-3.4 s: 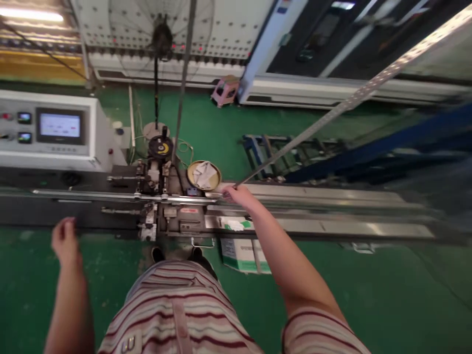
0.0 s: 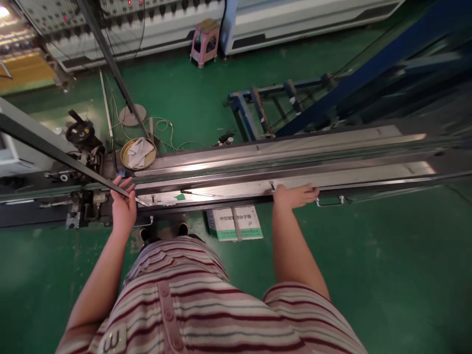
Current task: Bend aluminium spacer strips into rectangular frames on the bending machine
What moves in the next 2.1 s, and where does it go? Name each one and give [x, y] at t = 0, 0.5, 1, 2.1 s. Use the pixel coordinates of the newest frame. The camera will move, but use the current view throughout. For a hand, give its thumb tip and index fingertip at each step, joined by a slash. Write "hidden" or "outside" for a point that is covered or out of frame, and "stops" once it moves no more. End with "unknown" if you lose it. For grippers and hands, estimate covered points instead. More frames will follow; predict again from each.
large aluminium spacer frame: [137, 201] [143, 201] [141, 200] [148, 196]
left hand: [135, 192]/[122, 178] [140, 192]/[128, 179] [147, 196]/[131, 180] [138, 191]/[117, 180]
right hand: [278, 189]/[307, 184] [156, 202]/[152, 187] [143, 202]/[138, 187] [144, 206]/[137, 195]

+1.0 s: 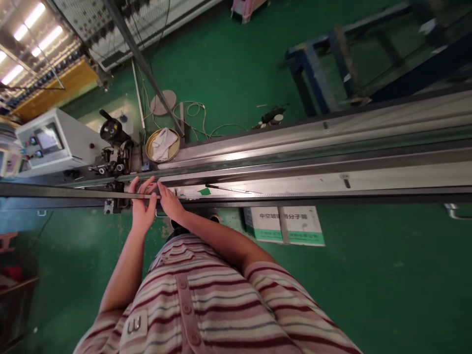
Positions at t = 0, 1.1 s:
left hand: [156, 195]/[140, 179] [140, 193]/[118, 184]
right hand: [161, 197]/[157, 182] [155, 204]/[149, 194]

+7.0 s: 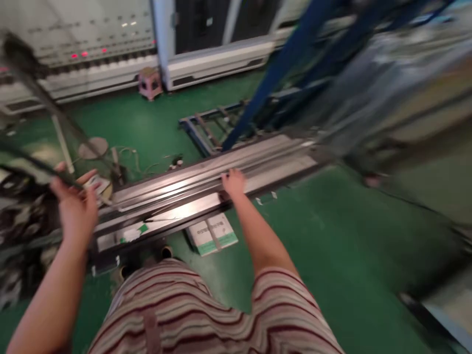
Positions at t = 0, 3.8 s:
large aluminium spacer frame: [177, 192] outside
left hand: [95, 190]/[67, 170] outside
right hand: [225, 175]/[231, 171] outside

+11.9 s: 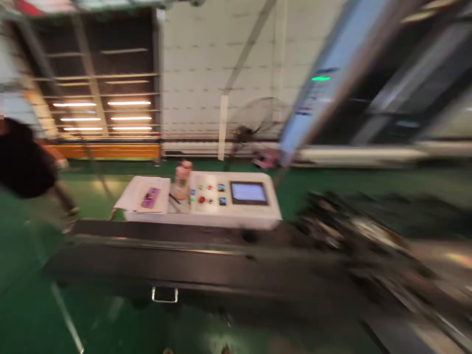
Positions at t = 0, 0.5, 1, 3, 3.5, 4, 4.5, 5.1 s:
small aluminium spacer frame: hidden [467, 339] [467, 339] outside outside outside outside outside

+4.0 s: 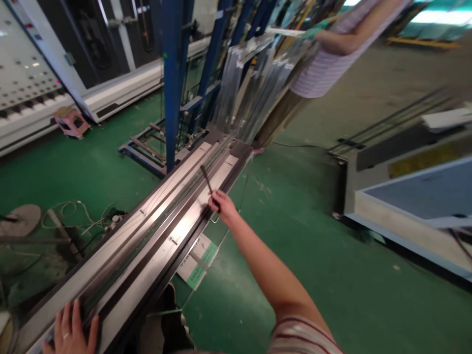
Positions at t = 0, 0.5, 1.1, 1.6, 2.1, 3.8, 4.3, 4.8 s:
small aluminium spacer frame: [199, 251] [138, 331] outside outside [169, 350] hidden hidden hidden
large aluminium spacer frame: hidden hidden hidden hidden hidden outside outside [108, 287]
left hand: [94, 317]/[76, 298] outside outside outside outside unknown
right hand: [212, 190]/[211, 193] outside outside outside [132, 347]/[135, 346] outside [74, 337]/[81, 323] [132, 268]/[141, 250]

